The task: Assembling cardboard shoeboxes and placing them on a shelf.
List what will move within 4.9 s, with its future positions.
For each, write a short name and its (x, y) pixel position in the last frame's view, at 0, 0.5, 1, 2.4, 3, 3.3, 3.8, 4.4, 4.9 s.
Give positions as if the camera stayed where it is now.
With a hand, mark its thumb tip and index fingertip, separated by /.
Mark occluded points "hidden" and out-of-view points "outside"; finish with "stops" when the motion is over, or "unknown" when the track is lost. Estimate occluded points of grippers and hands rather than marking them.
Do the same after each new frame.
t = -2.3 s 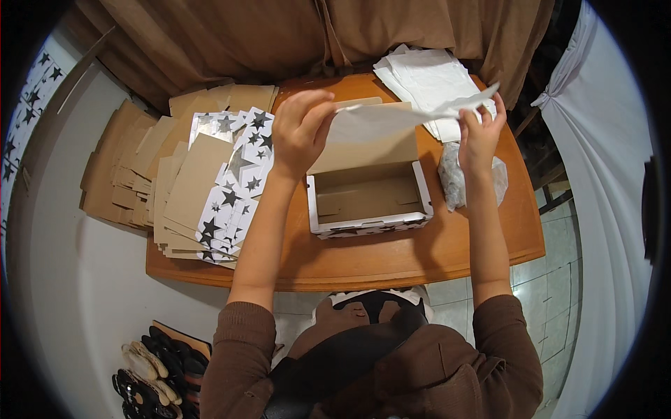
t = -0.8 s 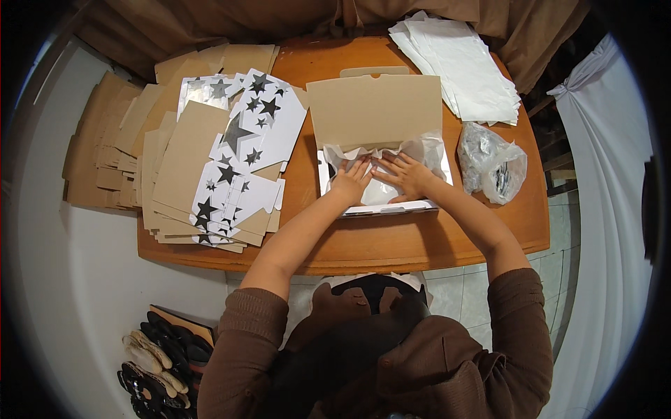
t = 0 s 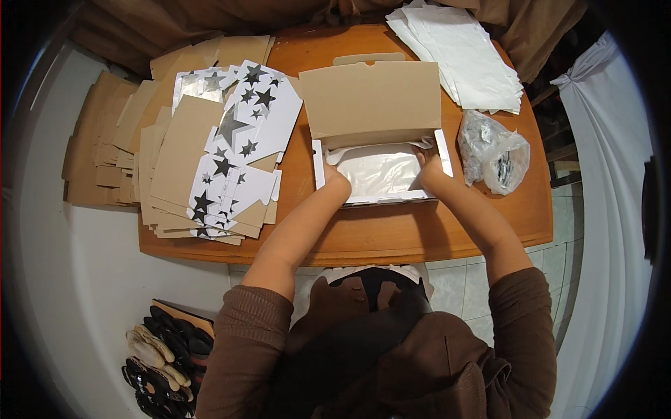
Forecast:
left hand: (332, 189)/(342, 162) (343, 175)/(343, 160) (466, 163)/(475, 140) (310, 197)/(303, 189) (331, 203)/(319, 219) (321, 208)/(324, 213) (324, 196)/(312, 177) (350, 198)/(348, 180) (337, 121)/(333, 98)
right hand: (433, 174)/(417, 147) (406, 167)/(406, 162) (465, 162)/(463, 154) (354, 145)/(343, 134) (319, 145)/(322, 149) (312, 149)/(317, 153) (362, 171)/(355, 167) (362, 193)/(359, 196) (389, 86)/(378, 63)

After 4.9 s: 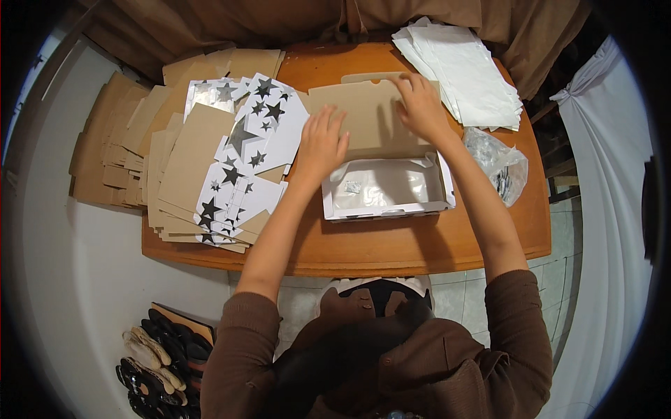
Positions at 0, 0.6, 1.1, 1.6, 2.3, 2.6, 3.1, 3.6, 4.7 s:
left hand: (347, 136)/(344, 113) (338, 126)/(341, 105) (341, 194)/(361, 181) (344, 200)/(363, 187) (342, 199)/(363, 185) (343, 203)/(363, 187) (365, 210)/(368, 189) (364, 209)/(366, 187) (361, 195)/(367, 182)
right hand: (397, 105)/(388, 82) (418, 113)/(412, 102) (415, 207)/(407, 180) (409, 209)/(400, 193) (399, 225)/(402, 218) (406, 212)/(400, 201) (406, 206)/(397, 196) (403, 201)/(393, 187) (420, 194)/(407, 183)

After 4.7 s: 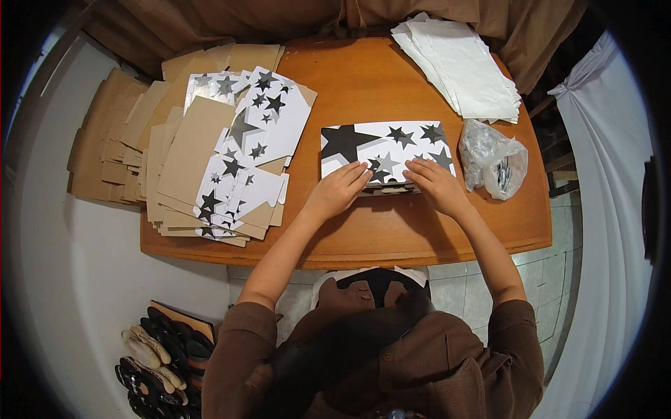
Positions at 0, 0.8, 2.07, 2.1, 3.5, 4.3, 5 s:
left hand: (363, 186)/(369, 172) (364, 192)/(366, 183) (380, 202)/(383, 195) (380, 202)/(384, 195) (399, 173)/(393, 149) (370, 178)/(369, 153) (370, 215)/(350, 163)
right hand: (421, 185)/(409, 173) (414, 189)/(412, 181) (401, 205)/(399, 193) (401, 205)/(399, 193) (400, 129)/(407, 104) (424, 162)/(436, 157) (428, 181)/(435, 154)

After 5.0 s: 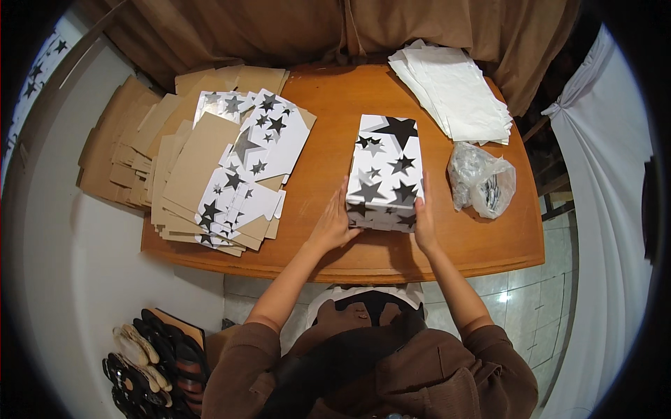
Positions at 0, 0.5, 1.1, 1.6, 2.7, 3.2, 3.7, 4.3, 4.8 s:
star-patterned shoebox: (385, 173) (401, 168) (302, 287) outside hidden hidden hidden hidden hidden
left hand: (360, 232)/(342, 182) (377, 208)/(396, 171) (337, 310)/(317, 297) outside unknown
right hand: (414, 199)/(422, 175) (414, 212)/(406, 170) (352, 275)/(325, 282) (247, 411)/outside unknown

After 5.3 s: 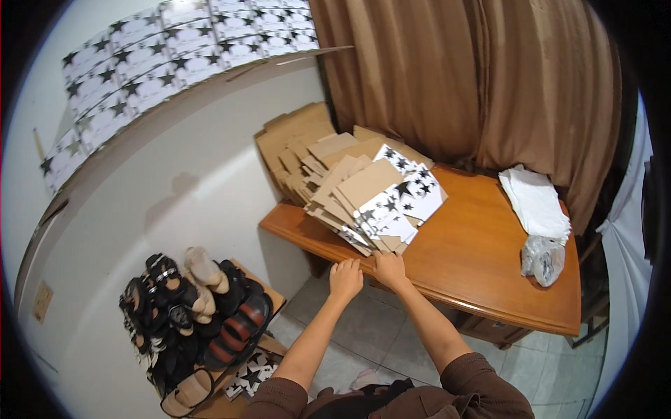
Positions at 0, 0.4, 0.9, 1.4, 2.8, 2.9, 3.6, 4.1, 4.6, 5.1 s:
star-patterned foldable shoebox blank: (390, 197) (390, 197) (389, 201) (396, 207) (504, 232) (508, 227) (505, 233) (499, 235) stops
left hand: (360, 271)/(357, 260) (402, 263)/(400, 253) (391, 217)/(384, 200) (398, 211)/(393, 209) (494, 231)/(487, 207) (489, 240)/(485, 211) (487, 257)/(502, 234) (491, 268)/(484, 232) (498, 259)/(494, 231) (494, 220)/(497, 196)
right hand: (373, 262)/(374, 257) (409, 262)/(409, 253) (414, 240)/(414, 236) (424, 248)/(423, 245) (521, 226)/(521, 222) (527, 226)/(528, 223) (521, 229)/(522, 226) (514, 234)/(519, 226) (508, 233)/(517, 222) (509, 238)/(516, 225)

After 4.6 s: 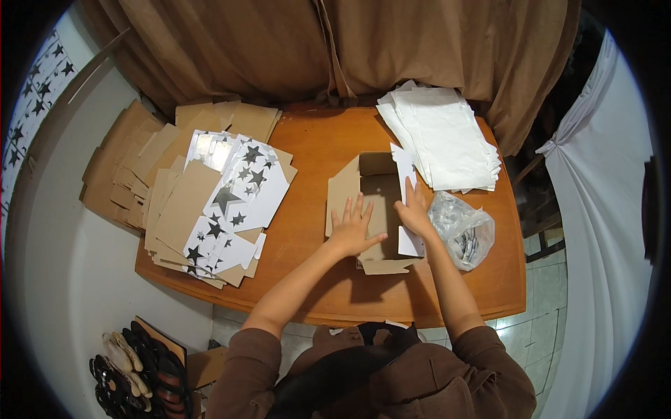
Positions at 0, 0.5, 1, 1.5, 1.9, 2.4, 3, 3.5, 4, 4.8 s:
left hand: (385, 250)/(374, 204) (375, 180)/(373, 144) (360, 203)/(360, 169) (368, 234)/(373, 227) (374, 274)/(385, 245) (391, 285)/(390, 265) (383, 229)/(377, 231) (379, 235)/(375, 233) (382, 221)/(383, 207) (368, 189)/(380, 186)
right hand: (397, 204)/(410, 179) (399, 212)/(410, 185) (386, 217)/(399, 192) (397, 212)/(396, 195) (396, 211)/(395, 194) (396, 211)/(394, 196) (398, 211)/(395, 196) (403, 211)/(394, 197) (400, 211)/(396, 194) (382, 205)/(392, 177)

